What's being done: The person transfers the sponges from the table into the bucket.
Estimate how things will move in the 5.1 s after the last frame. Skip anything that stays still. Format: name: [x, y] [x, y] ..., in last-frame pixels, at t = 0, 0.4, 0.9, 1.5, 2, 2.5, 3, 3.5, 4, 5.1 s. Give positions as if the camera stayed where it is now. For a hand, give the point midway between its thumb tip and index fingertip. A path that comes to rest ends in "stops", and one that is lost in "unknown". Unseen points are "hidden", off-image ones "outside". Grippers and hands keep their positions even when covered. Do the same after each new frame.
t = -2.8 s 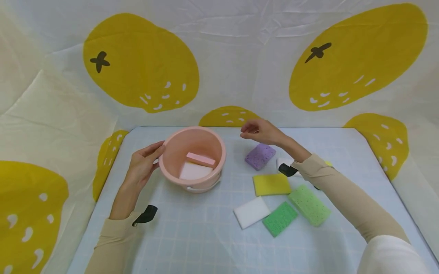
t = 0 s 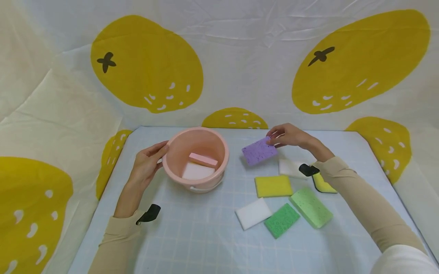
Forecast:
purple sponge: [260, 151] [259, 143] [254, 134] [232, 130] [209, 140] [198, 153] [193, 164] [195, 168] [199, 167] [199, 166]
right hand: [268, 140] [269, 132] [266, 123] [244, 119] [220, 128] [205, 140] [197, 152] [200, 157] [203, 156] [215, 140]

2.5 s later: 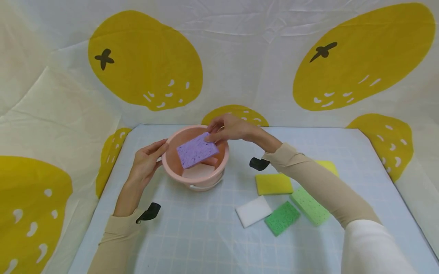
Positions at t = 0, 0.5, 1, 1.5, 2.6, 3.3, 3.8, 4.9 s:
purple sponge: [198, 151] [193, 162] [195, 166] [199, 165] stops
right hand: [205, 138] [197, 150] [200, 155] [203, 154] [215, 138] [242, 137] [254, 147] [266, 175]

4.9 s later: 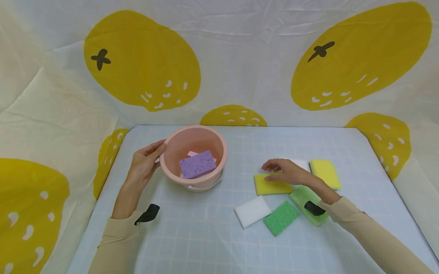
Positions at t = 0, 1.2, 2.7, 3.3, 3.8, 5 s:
plain yellow rectangular sponge: [273, 184] [274, 181] [256, 154] [237, 143] [219, 138] [193, 154]
right hand: [264, 175] [269, 175] [261, 146] [241, 134] [225, 131] [193, 147]

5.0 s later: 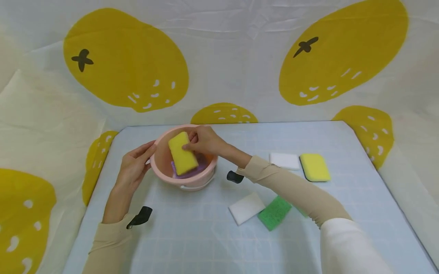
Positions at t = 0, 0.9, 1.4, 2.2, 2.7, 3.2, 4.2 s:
right hand: [184, 146] [186, 151] [189, 146] [207, 143] [222, 147] [232, 158] [240, 189]

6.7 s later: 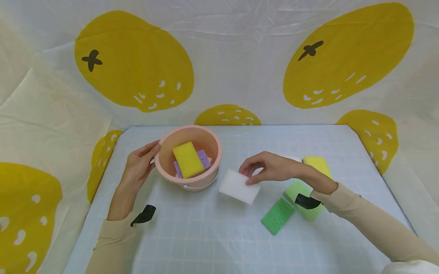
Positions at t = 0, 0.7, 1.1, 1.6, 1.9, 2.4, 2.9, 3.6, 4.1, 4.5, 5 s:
white sponge: [239, 186] [227, 163] [218, 147] [208, 138] [204, 138] [202, 140] [201, 147] stops
right hand: [243, 181] [233, 157] [226, 143] [215, 134] [210, 134] [205, 136] [198, 141] [201, 141] [211, 136] [221, 136] [240, 134]

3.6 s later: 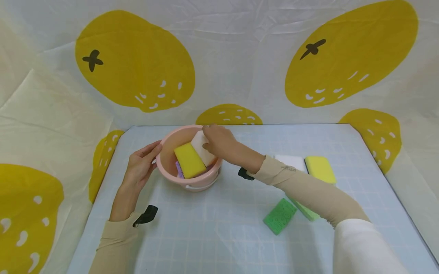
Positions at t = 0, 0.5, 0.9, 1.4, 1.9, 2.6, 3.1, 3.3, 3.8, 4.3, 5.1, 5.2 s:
right hand: [202, 141] [212, 136] [223, 136] [242, 134] [259, 137] [272, 142] [281, 147] [282, 150] [284, 158] [284, 160] [285, 156] [284, 155]

